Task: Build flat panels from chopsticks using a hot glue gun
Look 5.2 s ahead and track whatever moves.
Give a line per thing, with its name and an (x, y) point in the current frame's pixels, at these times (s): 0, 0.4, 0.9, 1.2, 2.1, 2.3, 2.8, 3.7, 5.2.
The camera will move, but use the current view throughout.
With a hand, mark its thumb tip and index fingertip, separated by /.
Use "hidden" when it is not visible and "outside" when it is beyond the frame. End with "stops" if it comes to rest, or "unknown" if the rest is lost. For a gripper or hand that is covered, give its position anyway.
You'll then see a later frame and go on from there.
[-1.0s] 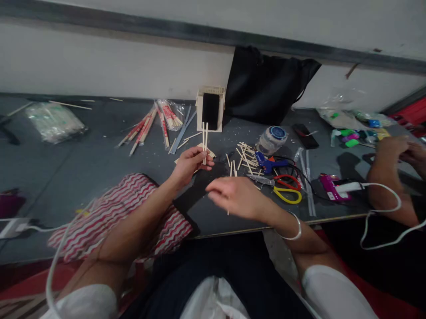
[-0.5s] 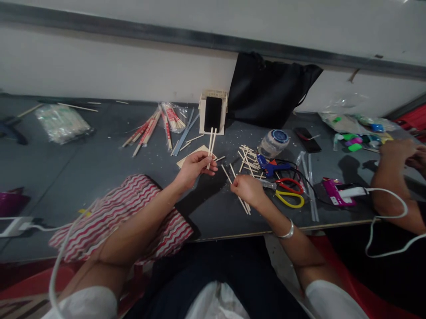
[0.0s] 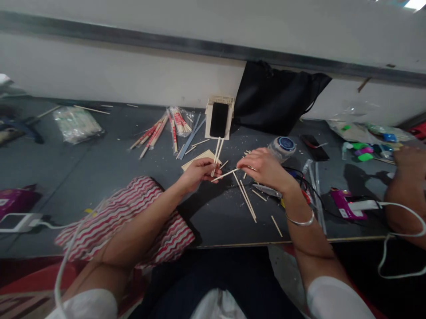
pair of short wooden sticks: (217, 156) (226, 159) (224, 159) (223, 157) (224, 163) stops
single wooden chopstick: (230, 173) (229, 165) (233, 152) (234, 157) stops
left hand: (221, 165)/(218, 167) (228, 173)/(221, 176) (228, 171)/(221, 174) (217, 170)/(218, 172) (230, 172)/(223, 174) (231, 178)/(224, 175) stops
right hand: (242, 166)/(238, 171) (238, 154)/(234, 156) (225, 149)/(228, 158) (228, 148)/(233, 162) (229, 146)/(234, 159) (229, 147)/(234, 158) (228, 148)/(232, 160) stops

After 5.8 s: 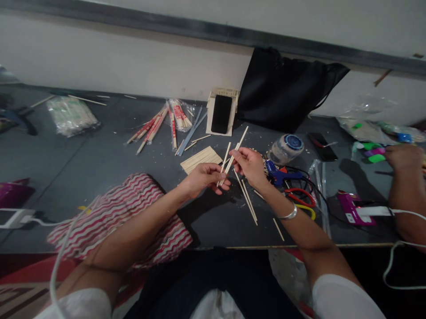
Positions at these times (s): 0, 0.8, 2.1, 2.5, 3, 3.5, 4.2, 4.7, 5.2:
pair of short wooden sticks: (225, 164) (223, 163) (223, 155) (226, 154) (228, 158) (230, 160) (223, 154) (231, 167) (227, 165)
single wooden chopstick: (234, 155) (233, 154) (234, 149) (241, 149) (244, 154) (245, 158) (242, 164) stops
scissors with yellow and red handles: (299, 201) (299, 201) (298, 194) (276, 195) (270, 192) (267, 193) (268, 193) (265, 194) (265, 198)
left hand: (232, 177)/(225, 177) (234, 170)/(226, 173) (227, 165)/(223, 168) (227, 166)/(221, 170) (228, 170)/(221, 175) (229, 173)/(220, 178) (228, 164)/(221, 171) (225, 175)/(221, 174) (226, 173)/(217, 181)
right hand: (228, 148)/(232, 159) (225, 150)/(229, 162) (288, 197)/(290, 183) (268, 195)/(252, 181) (254, 191)/(250, 185) (252, 192)/(248, 185) (252, 191)/(251, 191) (248, 191)/(248, 194) (248, 195)/(252, 199)

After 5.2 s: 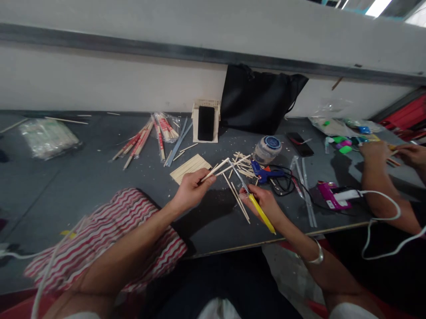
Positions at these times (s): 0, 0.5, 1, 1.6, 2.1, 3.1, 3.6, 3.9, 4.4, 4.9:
pair of short wooden sticks: (214, 170) (216, 170) (214, 169) (215, 169) (201, 157) (214, 168) (214, 168) (214, 168) (214, 170) (215, 172)
single wooden chopstick: (230, 167) (230, 169) (230, 168) (231, 168) (222, 157) (229, 175) stops
scissors with yellow and red handles: (252, 196) (250, 194) (250, 194) (250, 193) (263, 198) (277, 202) stops
left hand: (214, 177)/(206, 186) (215, 178)/(205, 188) (214, 177)/(207, 187) (217, 179)/(208, 189) (206, 167)/(203, 175) (215, 178)/(207, 186) (214, 178)/(207, 187) (214, 179)/(205, 186) stops
right hand: (237, 195)/(241, 199) (236, 193)/(239, 198) (236, 192)/(240, 197) (237, 192)/(240, 197) (260, 202)/(256, 192) (238, 174)/(234, 177) stops

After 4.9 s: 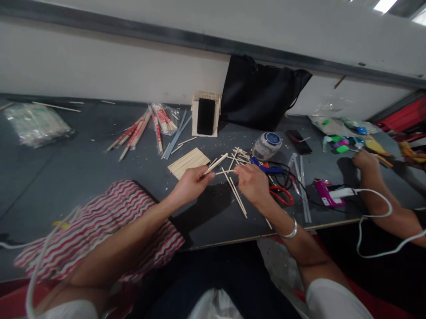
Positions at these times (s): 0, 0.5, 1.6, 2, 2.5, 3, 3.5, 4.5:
pair of short wooden sticks: (214, 166) (213, 163) (199, 149) (200, 151) (202, 156) (204, 157) (206, 160) (210, 163)
single wooden chopstick: (228, 171) (229, 169) (225, 146) (225, 150) (225, 152) (226, 151) (225, 152) (227, 155)
scissors with yellow and red handles: (276, 197) (276, 197) (246, 173) (241, 167) (240, 168) (240, 168) (239, 168) (241, 174)
left hand: (213, 174)/(202, 182) (216, 173)/(205, 181) (212, 159)/(209, 167) (210, 162)/(209, 165) (206, 164)/(208, 167) (206, 164)/(207, 168) (206, 165)/(208, 168) (210, 167)/(208, 171)
right hand: (239, 171)/(231, 173) (245, 170)/(241, 163) (232, 178)/(230, 169) (229, 169)/(223, 164) (228, 172)/(223, 166) (230, 173)/(223, 167) (228, 174)/(221, 166) (230, 173)/(226, 171)

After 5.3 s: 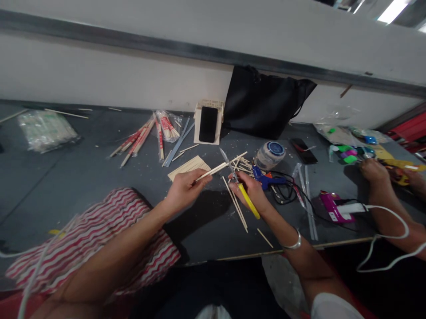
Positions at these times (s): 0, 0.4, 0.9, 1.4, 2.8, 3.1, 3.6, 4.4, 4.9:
pair of short wooden sticks: (211, 172) (208, 169) (209, 167) (208, 165) (212, 174) (213, 175) (205, 165) (197, 159) (200, 162)
single wooden chopstick: (228, 164) (227, 166) (228, 167) (226, 167) (224, 178) (225, 178) (219, 174) (211, 164) (212, 166)
scissors with yellow and red handles: (240, 186) (241, 188) (240, 188) (240, 187) (264, 209) stops
left hand: (211, 177)/(209, 181) (212, 178)/(207, 187) (215, 176)/(204, 187) (213, 173)/(207, 181) (213, 181)/(207, 189) (214, 182)/(208, 190) (212, 174)/(209, 185) (210, 170)/(209, 173) (213, 175)/(214, 174)
right hand: (228, 185)/(228, 180) (229, 185)/(229, 186) (228, 186)/(229, 183) (228, 187)/(230, 179) (230, 177)/(229, 179) (229, 177)/(228, 179) (238, 170)/(236, 172) (255, 178)/(250, 176) (267, 215)/(262, 199)

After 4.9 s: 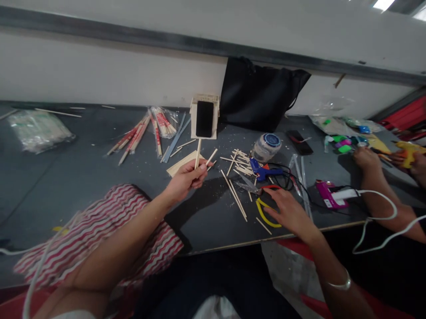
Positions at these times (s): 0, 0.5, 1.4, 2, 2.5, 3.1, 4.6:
pair of short wooden sticks: (198, 155) (196, 157) (196, 164) (197, 167) (197, 169) (179, 140) (160, 141)
single wooden chopstick: (210, 159) (210, 161) (215, 172) (213, 177) (215, 180) (188, 147) hidden
scissors with yellow and red handles: (263, 198) (267, 194) (241, 184) (241, 185) (240, 189) (261, 182) (271, 201)
left hand: (211, 167)/(212, 166) (211, 168)/(213, 166) (214, 178)/(214, 176) (214, 181)/(215, 180) (214, 184)/(214, 181) (188, 150)/(187, 156) (173, 142)/(174, 150)
right hand: (265, 205)/(260, 190) (267, 198)/(268, 186) (232, 189)/(234, 173) (232, 192)/(232, 176) (232, 194)/(231, 180) (255, 183)/(258, 175) (225, 172)/(223, 172)

